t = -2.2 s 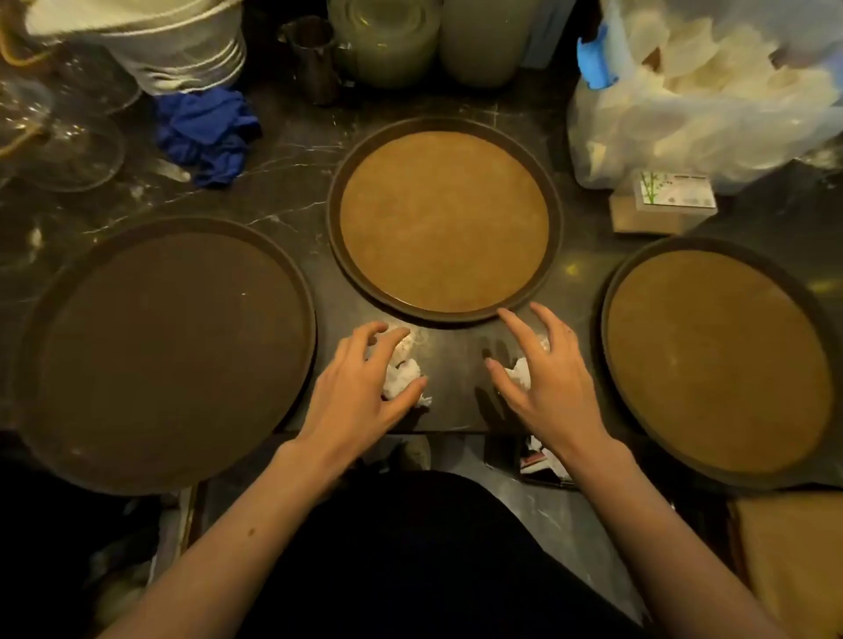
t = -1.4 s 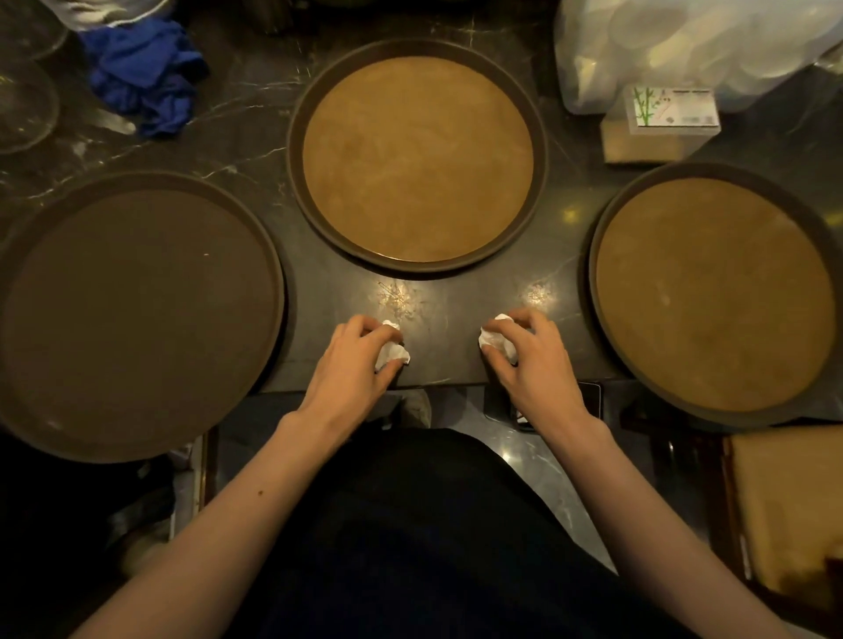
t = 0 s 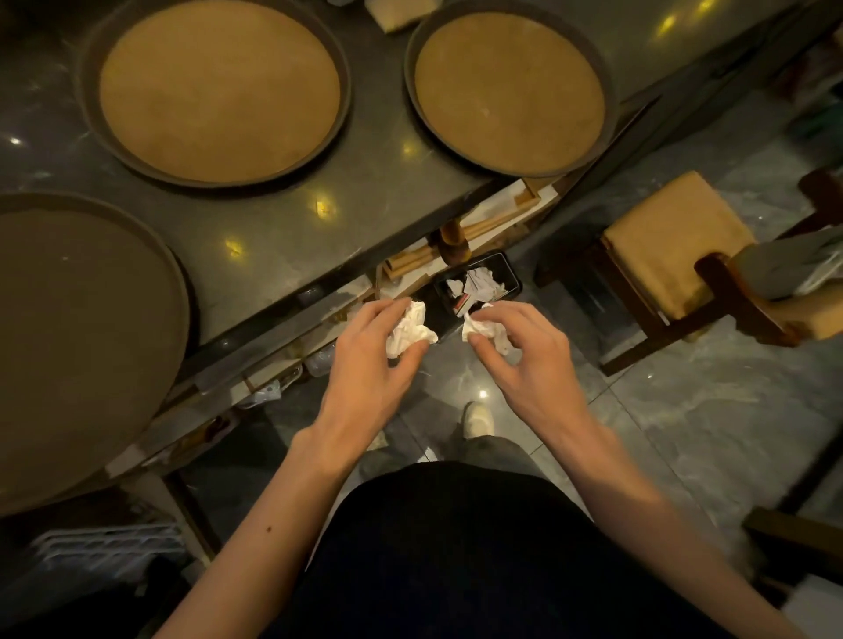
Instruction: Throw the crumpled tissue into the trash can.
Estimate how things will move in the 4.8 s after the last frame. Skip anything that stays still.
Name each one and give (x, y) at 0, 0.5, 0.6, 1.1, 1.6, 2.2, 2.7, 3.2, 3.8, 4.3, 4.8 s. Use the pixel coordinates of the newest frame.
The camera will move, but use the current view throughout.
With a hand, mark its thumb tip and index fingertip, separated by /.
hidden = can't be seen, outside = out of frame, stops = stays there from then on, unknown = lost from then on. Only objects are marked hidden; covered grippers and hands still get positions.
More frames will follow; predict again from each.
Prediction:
crumpled white tissue: (410, 329) (562, 326) (608, 333) (590, 342) (510, 321) (494, 318) (475, 299) (479, 296) (488, 299) hidden hidden
crumpled white tissue: (486, 331) (633, 346) (677, 352) (656, 342) (570, 311) (529, 296) (507, 286) (499, 288) (512, 286) hidden hidden
left hand: (425, 340)/(410, 295) (579, 337)/(564, 300) (621, 344)/(602, 308) (601, 347)/(583, 321) (523, 322)/(506, 306) (503, 318)/(486, 310) (478, 301)/(463, 296) (480, 299)/(470, 292) (492, 302)/(479, 295) (529, 305)/(516, 297) (604, 304)/(576, 285)
right hand: (475, 335)/(473, 318) (622, 349)/(621, 332) (657, 355)/(654, 338) (639, 343)/(635, 332) (560, 315)/(557, 305) (524, 298)/(521, 293) (502, 290)/(500, 277) (497, 291)/(493, 279) (508, 291)/(505, 278) (542, 292)/(535, 280) (615, 283)/(599, 258)

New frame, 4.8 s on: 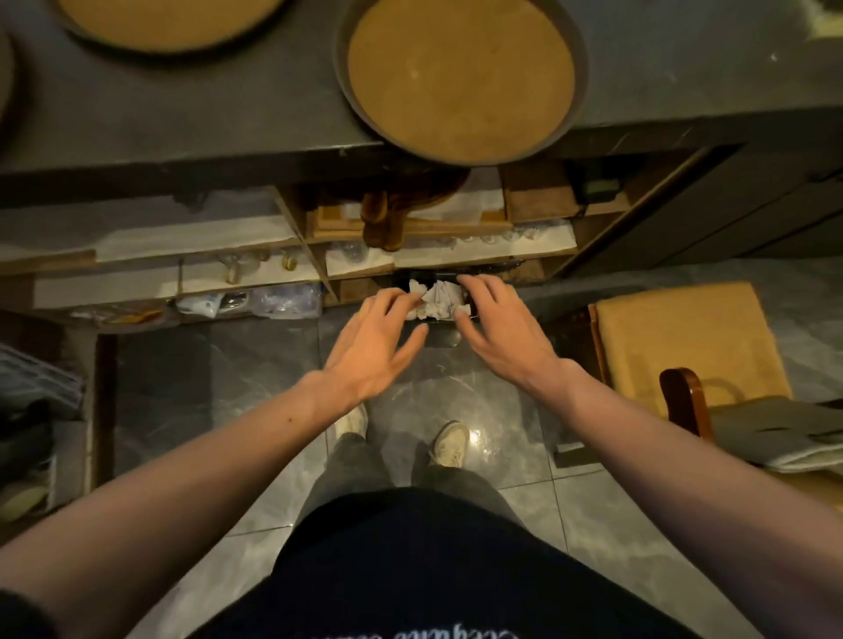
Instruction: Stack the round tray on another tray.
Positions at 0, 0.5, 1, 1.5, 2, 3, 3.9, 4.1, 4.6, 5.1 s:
round tray with tan center: (460, 72) (460, 72) (460, 72) (460, 72) (466, 74) (445, 96) (342, 102) (290, 130) (116, 138) (61, 93)
left hand: (425, 327)/(416, 296) (363, 226)/(358, 172) (402, 105)/(393, 61) (464, 48)/(436, 15) (409, 69)/(360, 32) (393, 78)/(308, 49) (240, 94)/(130, 75) (171, 129)/(47, 124) outside outside
right hand: (457, 312)/(462, 279) (414, 208)/(442, 155) (467, 97)/(498, 53) (556, 45)/(581, 1) (549, 65)/(585, 34) (530, 66)/(585, 73) (450, 54)/(489, 39) (393, 68)/(431, 51) (227, 69)/(272, 49) (176, 33)/(227, 16)

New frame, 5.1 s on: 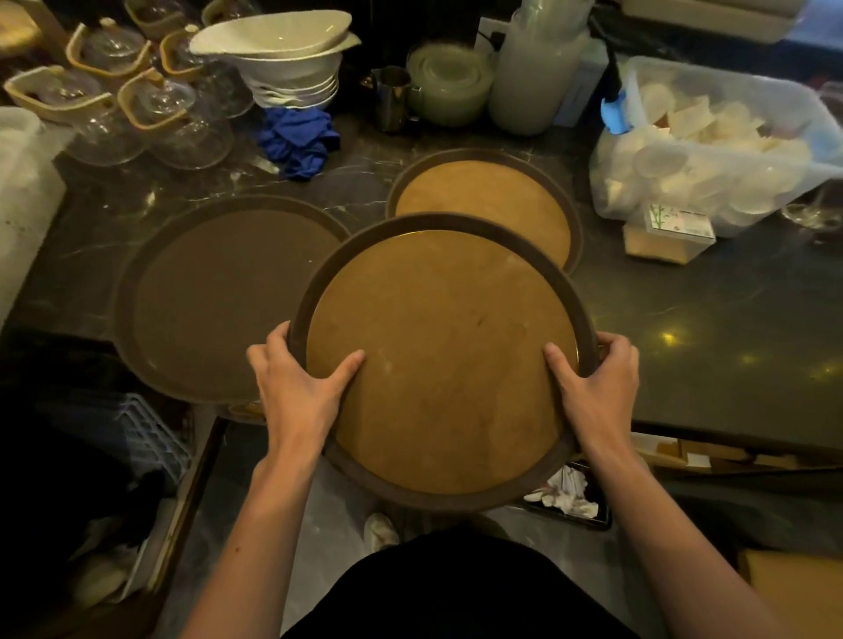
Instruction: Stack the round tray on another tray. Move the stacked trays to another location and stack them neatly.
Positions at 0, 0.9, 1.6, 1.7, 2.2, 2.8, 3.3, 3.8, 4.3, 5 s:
round tray with tan center: (443, 361) (506, 252) (487, 225) stops
left hand: (365, 349)/(290, 316) (446, 237)/(389, 215) (434, 214)/(389, 195) (435, 215)/(390, 196) (430, 220)/(386, 196) (453, 207)/(424, 184) (388, 223)/(358, 201) (172, 318)/(147, 292) (146, 342)/(120, 318) (190, 321)/(152, 307)
right hand: (551, 342)/(589, 334) (581, 246)/(610, 244) (555, 223)/(584, 221) (555, 224)/(583, 222) (555, 228)/(585, 225) (565, 224)/(574, 206) (497, 224)/(507, 189) (290, 279)/(298, 234) (255, 284)/(262, 237) (320, 255)/(332, 218)

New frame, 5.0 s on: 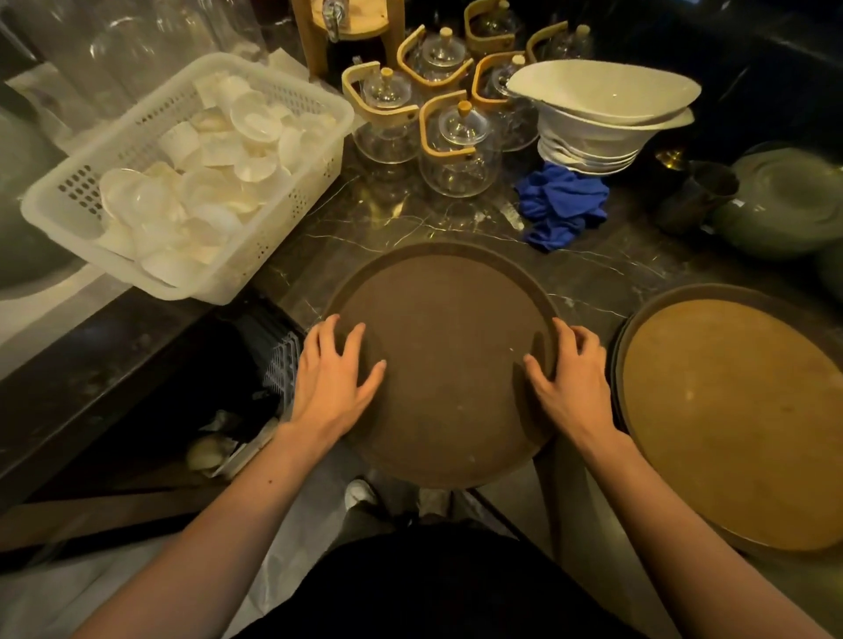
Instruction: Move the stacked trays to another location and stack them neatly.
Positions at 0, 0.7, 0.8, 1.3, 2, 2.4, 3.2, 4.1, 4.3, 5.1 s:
dark brown round tray: (440, 365) (442, 363) (443, 364) (456, 377) (548, 477) (655, 537) (729, 473) (737, 420) (732, 422) (730, 418)
left hand: (380, 362)/(355, 328) (383, 362)/(347, 314) (387, 364)/(348, 312) (395, 371)/(339, 303) (482, 438)/(450, 317) (597, 487)/(563, 355) (680, 402)/(634, 317) (689, 356)/(661, 295) (687, 358)/(660, 298) (685, 355)/(634, 307)
right hand: (527, 355)/(559, 319) (520, 359)/(570, 331) (520, 360)/(571, 332) (541, 374)/(603, 346) (677, 553)/(788, 567) (806, 635)/outside outside outside outside outside

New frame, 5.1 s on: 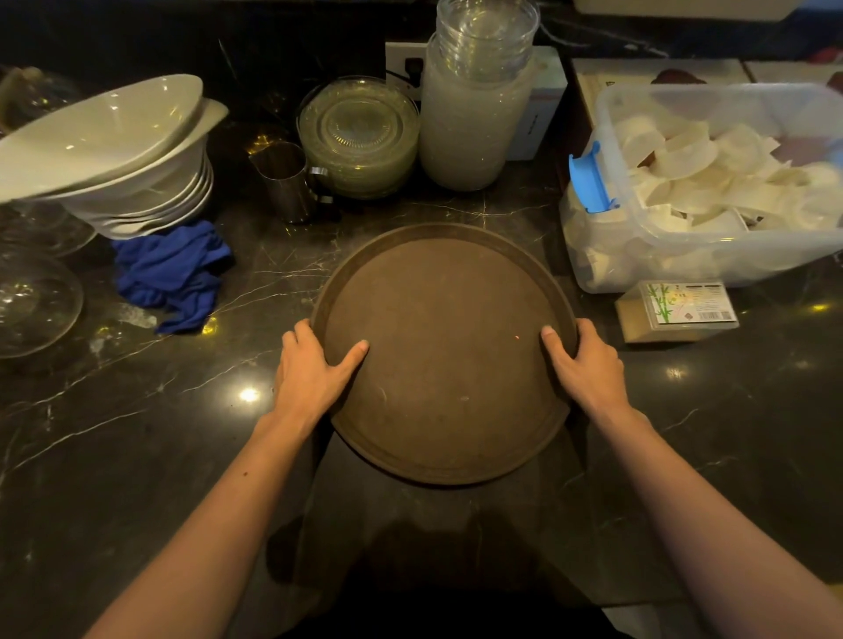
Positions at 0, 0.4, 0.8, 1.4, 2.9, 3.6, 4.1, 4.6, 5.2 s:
dark brown round tray: (445, 353) (441, 357) (403, 386) (216, 614) hidden hidden hidden hidden hidden
left hand: (368, 342)/(311, 323) (363, 338)/(304, 324) (302, 364)/(227, 344) outside unknown
right hand: (546, 327)/(562, 332) (534, 336)/(555, 328) (524, 346)/(543, 332) (368, 431)/(380, 382) unknown

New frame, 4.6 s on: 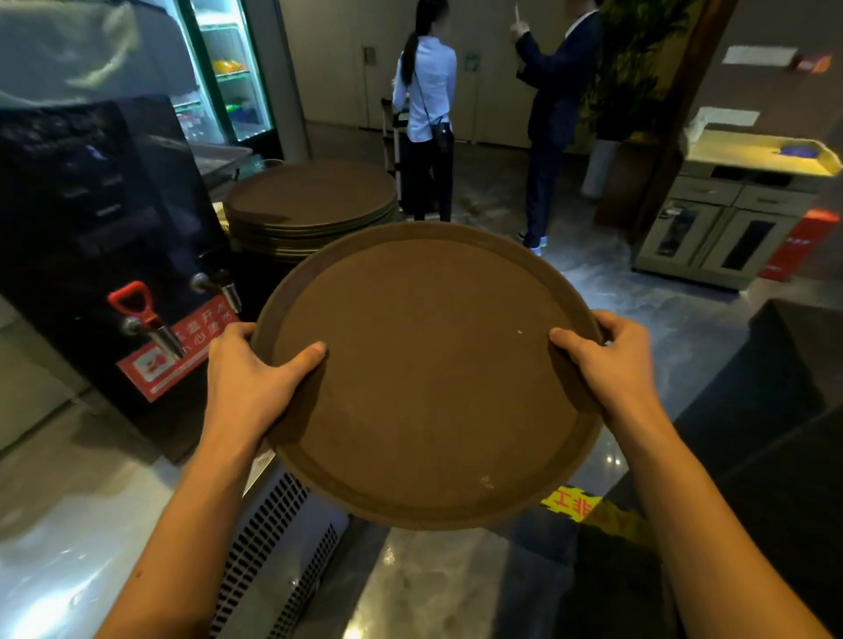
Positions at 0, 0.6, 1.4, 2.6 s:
dark brown round tray: (428, 374) (394, 223) (333, 200) (306, 170)
left hand: (327, 339)/(270, 323) (296, 213)/(285, 203) (265, 196)/(246, 213) (303, 194)/(258, 184)
right hand: (548, 328)/(557, 320) (482, 191)/(474, 189) (368, 160)/(365, 161) (389, 166)/(402, 162)

